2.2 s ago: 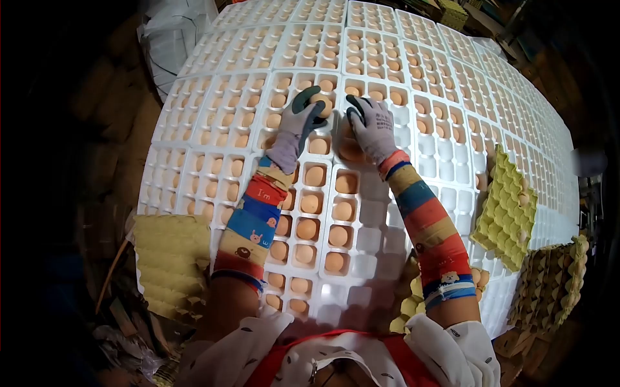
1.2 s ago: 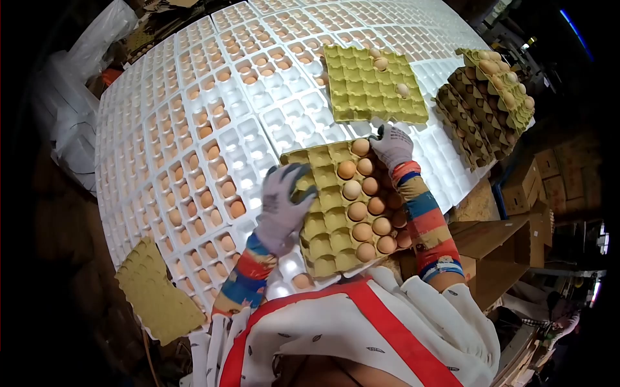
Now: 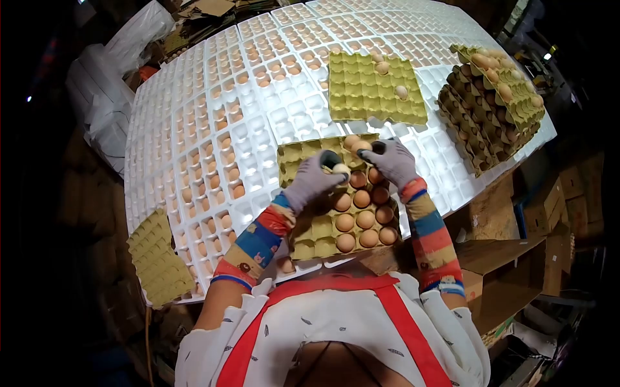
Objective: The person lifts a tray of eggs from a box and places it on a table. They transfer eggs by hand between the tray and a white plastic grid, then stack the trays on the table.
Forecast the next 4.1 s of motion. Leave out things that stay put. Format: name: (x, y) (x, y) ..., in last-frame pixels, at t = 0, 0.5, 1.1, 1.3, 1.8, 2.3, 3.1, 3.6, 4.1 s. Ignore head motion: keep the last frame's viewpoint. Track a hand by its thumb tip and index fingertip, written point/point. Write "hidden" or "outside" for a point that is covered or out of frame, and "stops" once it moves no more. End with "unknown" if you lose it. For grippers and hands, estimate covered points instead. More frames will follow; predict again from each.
handful of eggs: (340, 172) (353, 121) (223, 131) (210, 98) (210, 90) hidden hidden hidden hidden
handful of brown eggs: (366, 150) (397, 149) (254, 97) (249, 93) (254, 76) hidden hidden hidden hidden
handful of brown eggs: hidden hidden hidden hidden hidden hidden (343, 210) (360, 200) (363, 191)
handful of brown eggs: hidden hidden hidden hidden hidden hidden (382, 177) (379, 191) (406, 204)
left hand: (340, 174)/(339, 163) (353, 121)/(347, 119) (221, 125)/(232, 123) (218, 99)/(208, 96) (219, 90)/(215, 94) (256, 102)/(255, 97) (346, 213)/(344, 199) (362, 202)/(356, 187) (363, 205)/(367, 190)
right hand: (363, 152)/(371, 153) (396, 147)/(397, 129) (251, 103)/(259, 94) (247, 98)/(250, 88) (256, 68)/(254, 63) (278, 70)/(276, 62) (389, 166)/(387, 160) (377, 188)/(384, 180) (413, 201)/(403, 195)

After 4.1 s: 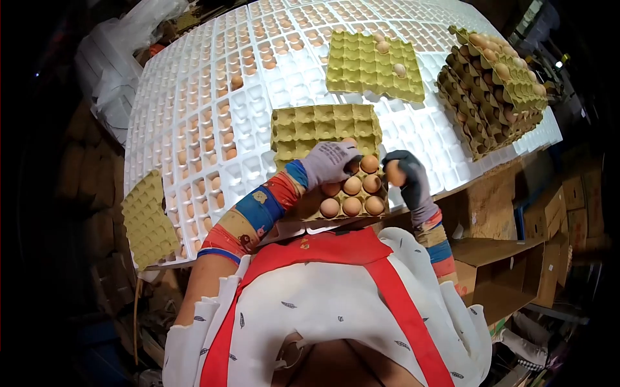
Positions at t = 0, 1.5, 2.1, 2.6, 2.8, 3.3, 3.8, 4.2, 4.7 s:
handful of brown eggs: (350, 155) (233, 154) (231, 106) (230, 117) (227, 121) (231, 113) hidden hidden hidden
handful of brown eggs: (395, 173) (309, 118) (252, 83) (256, 100) (256, 100) (256, 100) hidden hidden hidden
handful of brown eggs: hidden hidden hidden hidden hidden hidden (335, 209) (301, 190) (346, 198)
handful of brown eggs: hidden hidden hidden hidden hidden hidden (356, 150) (351, 138) (385, 178)
left hand: (350, 170)/(355, 156) (220, 150)/(235, 137) (235, 105)/(229, 97) (232, 115)/(234, 112) (239, 125)/(234, 114) (244, 137)/(240, 125) (327, 224)/(337, 201) (299, 187)/(309, 174) (349, 206)/(346, 187)
right hand: (399, 165)/(390, 159) (298, 105)/(293, 105) (241, 79)/(243, 68) (237, 79)/(234, 67) (232, 79)/(232, 71) (275, 79)/(277, 74) (342, 148)/(351, 133) (354, 134)/(355, 128) (390, 173)/(378, 155)

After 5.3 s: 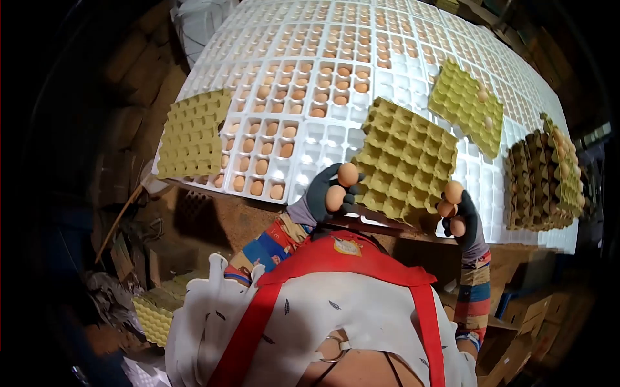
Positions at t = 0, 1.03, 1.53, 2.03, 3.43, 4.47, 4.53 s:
yellow-green pulp egg tray: (405, 163) (405, 163) (409, 158) (235, 121) (189, 130) (194, 133) (194, 133)
handful of brown eggs: (341, 187) (274, 185) (269, 188) hidden hidden hidden hidden
handful of brown eggs: (452, 208) (299, 159) (310, 162) hidden hidden hidden hidden
handful of brown eggs: hidden hidden hidden hidden hidden (579, 166) (571, 151)
left hand: (334, 165)/(357, 172) (259, 169)/(256, 157) (370, 185)/(357, 156) (190, 152)/(181, 139) (221, 144)/(202, 118) (564, 160)/(562, 143) (566, 152)/(563, 140)
right hand: (453, 200)/(440, 201) (290, 172)/(276, 160) (442, 191)/(453, 192) (281, 148)/(288, 122) (298, 124)/(301, 107) (583, 154)/(579, 147) (572, 153)/(573, 138)

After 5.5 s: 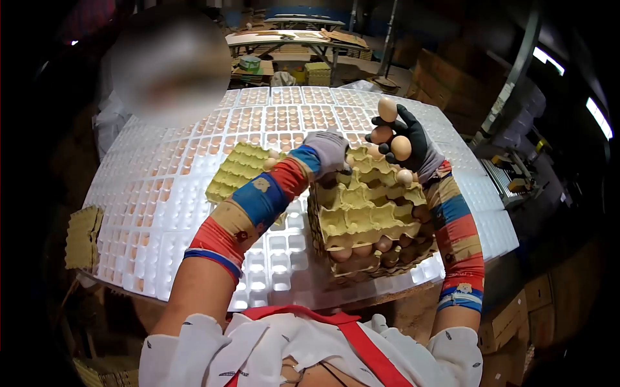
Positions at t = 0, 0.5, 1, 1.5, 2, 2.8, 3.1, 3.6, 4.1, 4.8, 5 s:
handful of brown eggs: (341, 163) (214, 220) (133, 254) (116, 273) (124, 266) hidden hidden hidden hidden hidden hidden
handful of brown eggs: (389, 132) (245, 218) (146, 254) (145, 243) (140, 246) hidden hidden hidden hidden hidden hidden
handful of eggs: hidden hidden hidden hidden hidden (382, 157) (398, 166) (384, 150) (398, 150) (365, 136) (230, 234)
handful of brown eggs: hidden hidden hidden hidden hidden hidden (426, 196) (433, 199) (426, 188) (449, 218) (322, 280)
left hand: (345, 173)/(339, 151) (190, 213)/(215, 208) (137, 255)/(131, 251) (110, 266)/(115, 261) (123, 263)/(118, 256) (199, 189)/(199, 169) (407, 193)/(400, 168) (406, 150)/(392, 145) (414, 152)/(419, 141) (364, 136)/(387, 121) (208, 236)/(227, 217)
right hand: (401, 103)/(374, 120) (243, 196)/(233, 197) (146, 259)/(149, 246) (149, 239)/(146, 230) (138, 272)/(130, 265) (401, 209)/(418, 198) (416, 209)/(423, 197) (427, 211)/(440, 200) (417, 193)/(432, 188) (441, 223)/(434, 199) (283, 259)/(282, 249)

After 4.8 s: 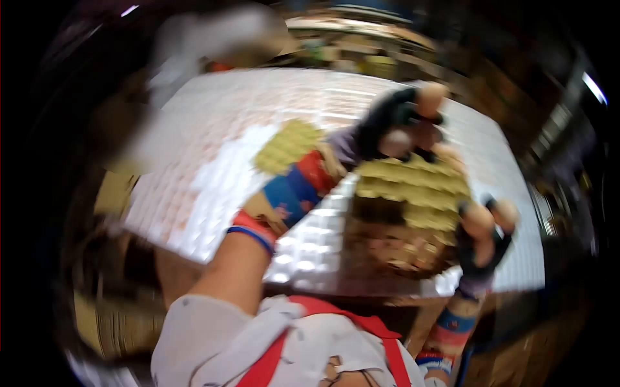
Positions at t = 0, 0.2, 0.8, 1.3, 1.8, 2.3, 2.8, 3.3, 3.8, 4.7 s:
handful of eggs: (417, 121) (266, 196) (156, 231) (184, 244) (178, 218) hidden hidden hidden hidden hidden
handful of brown eggs: (487, 224) (346, 257) (175, 234) (188, 220) (190, 220) hidden hidden hidden hidden hidden
handful of eggs: hidden hidden hidden hidden hidden (375, 125) (419, 139) (419, 121) (419, 116) (224, 203)
handful of brown eggs: hidden hidden hidden hidden hidden (391, 133) (459, 164) (452, 152) (487, 187) (233, 219)
left hand: (415, 116)/(439, 108) (242, 191)/(266, 178) (155, 233)/(151, 225) (185, 250)/(183, 236) (173, 215)/(178, 208) (221, 203)/(217, 186) (421, 154)/(421, 131) (435, 109)/(431, 115) (422, 107)/(426, 107) (220, 203)/(220, 195)
right hand: (478, 228)/(476, 202) (313, 230)/(313, 218) (174, 239)/(178, 227) (189, 212)/(191, 207) (197, 214)/(192, 203) (372, 181)/(382, 160) (465, 153)/(466, 159) (456, 157)/(454, 144) (501, 176)/(478, 168) (222, 223)/(230, 212)

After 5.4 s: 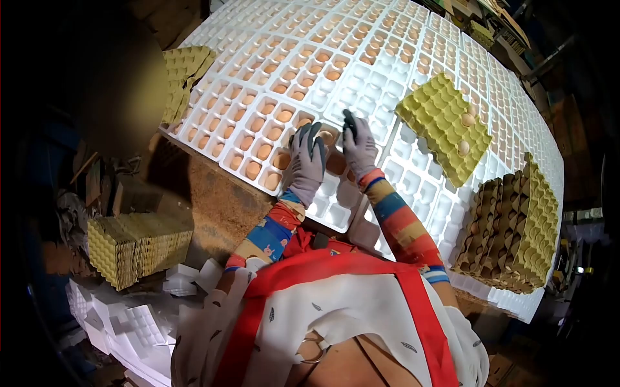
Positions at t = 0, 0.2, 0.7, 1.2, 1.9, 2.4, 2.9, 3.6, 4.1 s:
yellow-green pulp egg tray: (540, 221) (540, 221) (535, 222) (339, 36) (169, 81) (170, 73) stops
handful of eggs: (304, 137) (316, 155) (316, 155) (316, 155) (316, 155) (316, 155) hidden hidden hidden
handful of brown eggs: (339, 150) (353, 160) (353, 160) (353, 160) (353, 160) (353, 160) hidden hidden hidden
handful of brown eggs: hidden hidden hidden hidden hidden (512, 255) (508, 265) (513, 236) (519, 215)
handful of brown eggs: hidden hidden hidden hidden hidden hidden (523, 260) (523, 270) (530, 231)
left hand: (320, 143)/(318, 128) (327, 151)/(321, 135) (521, 228)/(514, 214) (266, 92)/(256, 76) (148, 106)/(141, 112) (357, 101)/(362, 82) (503, 280)/(521, 266) (522, 248)/(527, 231) (521, 234)/(529, 213)
right hand: (348, 130)/(347, 115) (357, 144)/(358, 124) (546, 265)/(548, 262) (548, 221)/(552, 201) (518, 216)/(522, 199) (541, 269)/(546, 260) (524, 254)/(532, 244) (521, 279)/(528, 261) (529, 240)/(537, 226)

